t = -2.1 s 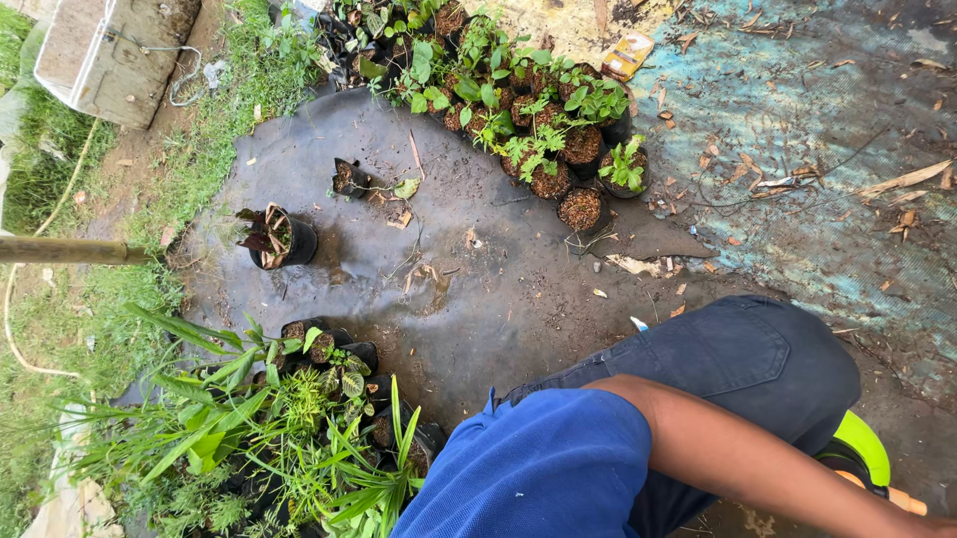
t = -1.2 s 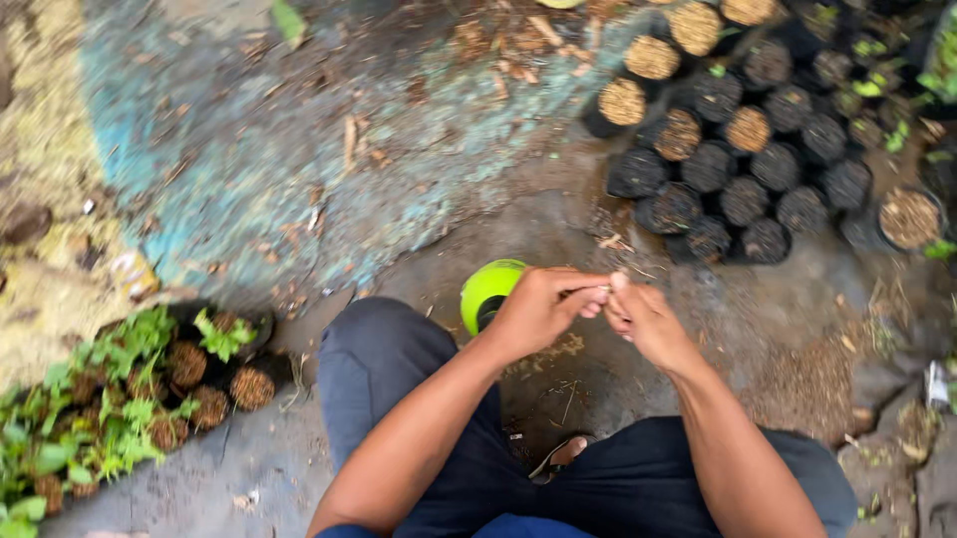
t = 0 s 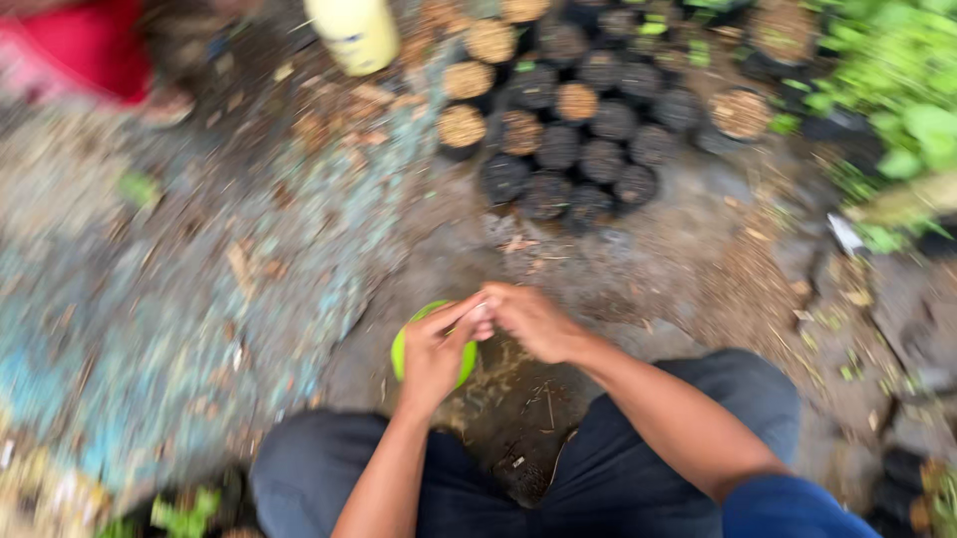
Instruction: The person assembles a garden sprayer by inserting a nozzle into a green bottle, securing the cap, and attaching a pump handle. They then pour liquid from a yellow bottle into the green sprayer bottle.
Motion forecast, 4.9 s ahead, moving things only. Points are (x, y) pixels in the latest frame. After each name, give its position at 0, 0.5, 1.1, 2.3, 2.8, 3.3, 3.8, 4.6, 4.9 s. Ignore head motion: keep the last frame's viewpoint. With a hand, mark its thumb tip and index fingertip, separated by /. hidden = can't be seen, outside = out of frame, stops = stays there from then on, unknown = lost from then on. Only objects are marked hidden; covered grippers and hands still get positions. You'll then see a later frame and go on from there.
small dark nozzle piece: (482, 301) (465, 304) (475, 294) hidden (445, 318) (440, 332) (422, 349) (453, 331) (457, 336)
left hand: (477, 313)/(484, 295) (450, 311)/(456, 300) (459, 294)/(472, 300) (485, 307)/(487, 294) (432, 357)/(402, 337) (435, 351)/(432, 344) (409, 372)/(409, 356) (452, 355)/(451, 344) (456, 352)/(455, 340)
right hand: (492, 294)/(483, 319) (474, 311)/(482, 313) (488, 299)/(482, 282) (497, 286)/(505, 306) (454, 318)/(446, 311) (449, 330)/(439, 327) (431, 341)/(426, 337) (462, 328)/(454, 324) (464, 331)/(458, 327)

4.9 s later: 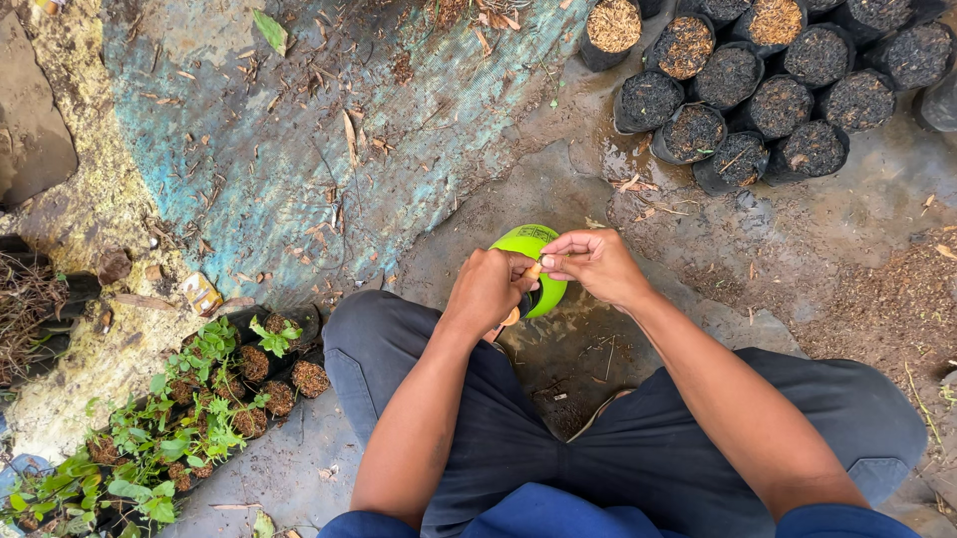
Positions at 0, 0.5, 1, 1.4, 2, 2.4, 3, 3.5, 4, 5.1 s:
green pump sprayer bottle: (528, 273) (532, 273) (559, 278) (568, 244) (508, 292) (510, 288) (543, 286) (553, 282) (516, 310) (501, 315)
left hand: (536, 280)/(538, 268) (541, 281)/(538, 263) (562, 261)/(550, 242) (529, 227)/(532, 222) (440, 306)/(440, 297) (452, 307)/(445, 298) (495, 307)/(482, 310) (513, 303)/(498, 302) (437, 356)/(427, 357) (405, 345)/(399, 344)
right hand: (548, 261)/(544, 254) (559, 254)/(549, 250) (591, 235)/(574, 231) (589, 268)/(587, 281) (519, 291)/(516, 300) (511, 291)/(527, 298) (543, 262)/(551, 280) (551, 245)/(547, 262) (496, 271)/(516, 286) (482, 273)/(490, 289)

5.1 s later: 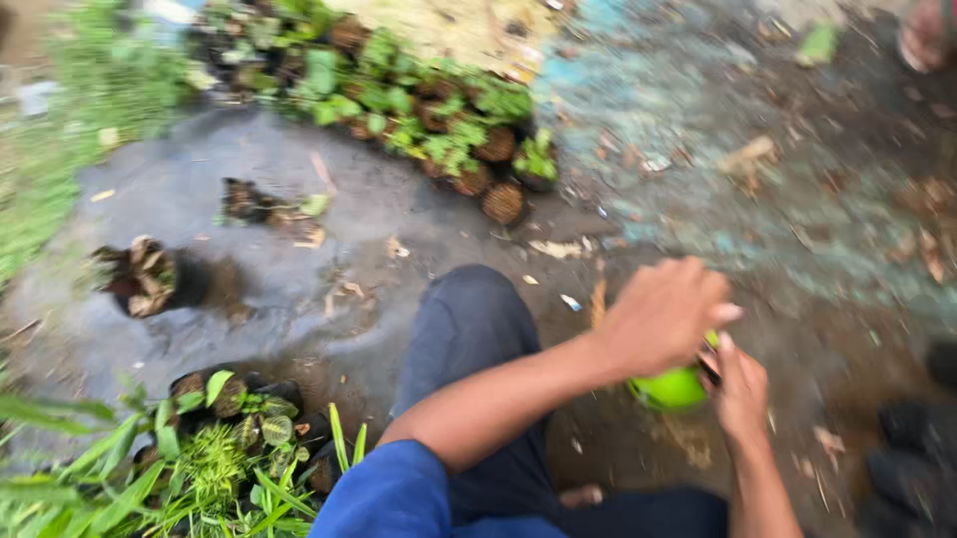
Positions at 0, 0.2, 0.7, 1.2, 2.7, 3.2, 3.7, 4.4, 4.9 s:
green pump sprayer bottle: (673, 371) (667, 372) (685, 377) (683, 369) (644, 345) (644, 345) (649, 340) (647, 339) (642, 344)
left hand: (731, 315)/(711, 304) (732, 323)/(714, 307) (738, 327)/(747, 284) (732, 312)/(742, 270) (606, 326)/(609, 323) (605, 287)/(627, 279) (611, 293)/(635, 290) (601, 287)/(622, 282) (595, 288)/(614, 282)
right hand: (728, 342)/(702, 352) (740, 339)/(711, 365) (734, 341)/(701, 364) (724, 340)/(695, 367) (710, 342)/(685, 354) (703, 362)/(674, 369) (711, 364)/(685, 375) (698, 379)/(667, 366) (686, 373)/(663, 366)

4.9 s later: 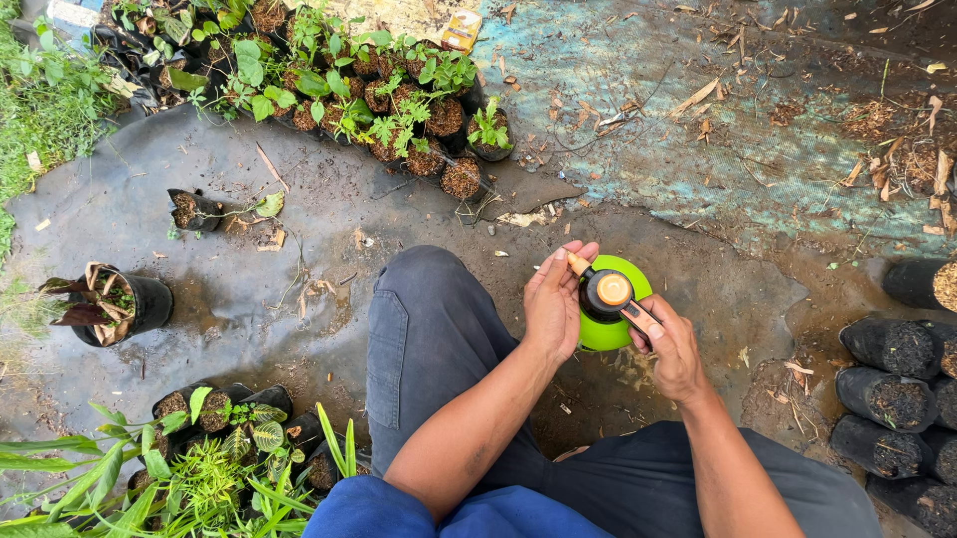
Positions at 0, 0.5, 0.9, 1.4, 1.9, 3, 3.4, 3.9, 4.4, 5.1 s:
right hand: (652, 325)/(632, 320) (649, 326)/(638, 323) (657, 322)/(633, 312) (636, 335)/(622, 315) (646, 324)/(631, 310) (648, 331)/(643, 334) (663, 330)/(645, 325) (667, 331)/(654, 334) (669, 333)/(643, 328) (673, 335)/(642, 327)

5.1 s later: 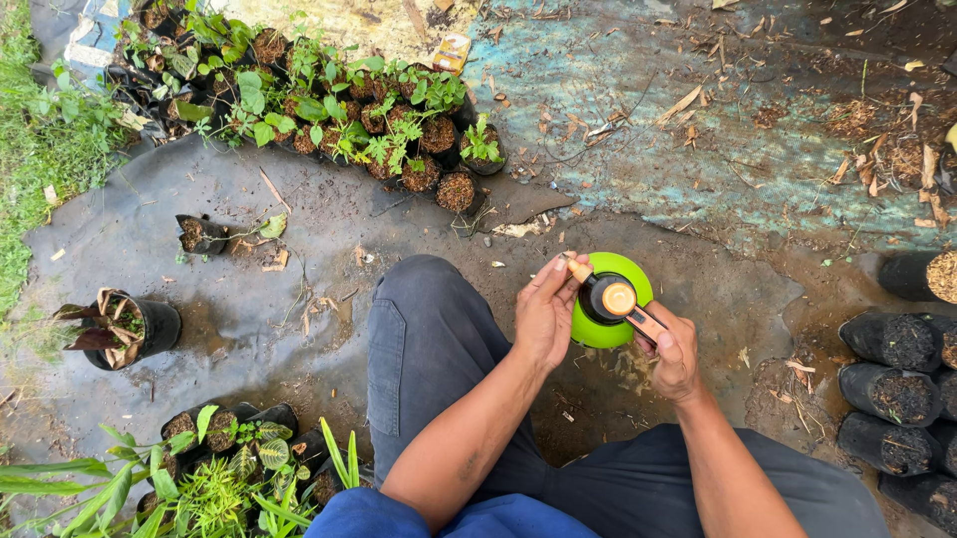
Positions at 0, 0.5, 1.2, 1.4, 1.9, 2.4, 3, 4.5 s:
left hand: (558, 265)/(571, 253) (562, 264)/(578, 253) (556, 262)/(575, 253) (557, 261)/(570, 252) (559, 261)/(551, 267) (559, 257)/(574, 249) (572, 260)/(588, 246) (572, 268)/(572, 262)
right hand: (662, 334)/(635, 329) (661, 336)/(636, 328) (657, 332)/(631, 323) (656, 334)/(635, 334) (647, 336)/(630, 331) (650, 332)/(632, 331) (672, 320)/(655, 333) (647, 308)/(626, 325)

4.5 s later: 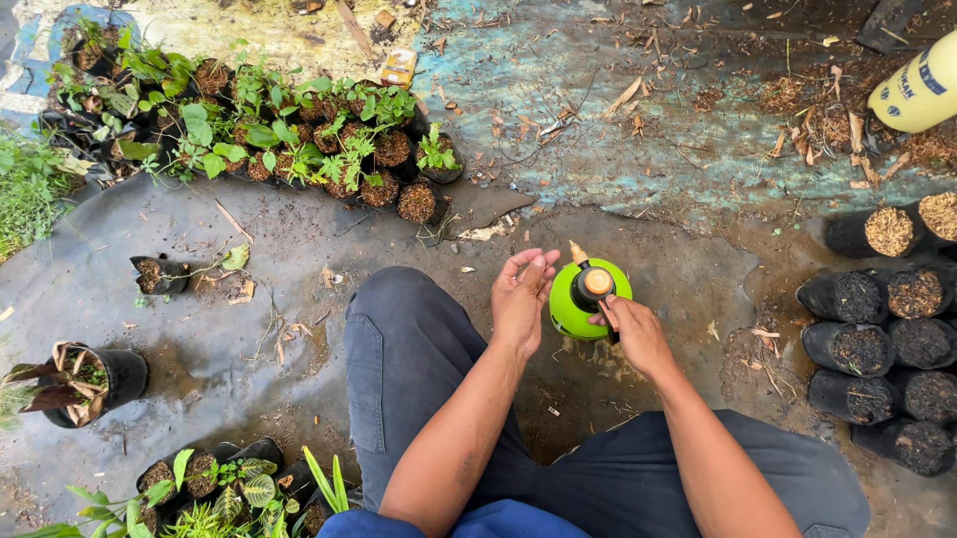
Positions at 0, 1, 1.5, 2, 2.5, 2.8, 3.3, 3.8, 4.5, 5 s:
green pump sprayer bottle: (589, 297) (588, 334) (621, 320) (621, 320) (625, 318) (629, 320) (631, 319) (616, 317) (609, 311) (604, 309)
small dark nozzle piece: hidden hidden hidden hidden hidden (679, 295) (700, 280) (696, 273) (704, 260) hidden
left hand: (537, 264)/(536, 259) (614, 364)/(612, 328) (646, 266)/(662, 249) (740, 314)/(774, 280) (657, 317)/(647, 284) (662, 309)/(656, 287) (665, 312)/(661, 287) (628, 296)/(640, 277) (613, 280)/(619, 264) (608, 272)/(607, 259)
right hand: (614, 295)/(597, 314) (620, 305)/(629, 327) (646, 290)/(652, 310) (762, 264)/(731, 256) (695, 271)/(657, 288) (707, 272)/(669, 274) (719, 280)/(711, 257) (706, 277)/(704, 254) (712, 263)/(706, 250) (712, 254)/(706, 243)

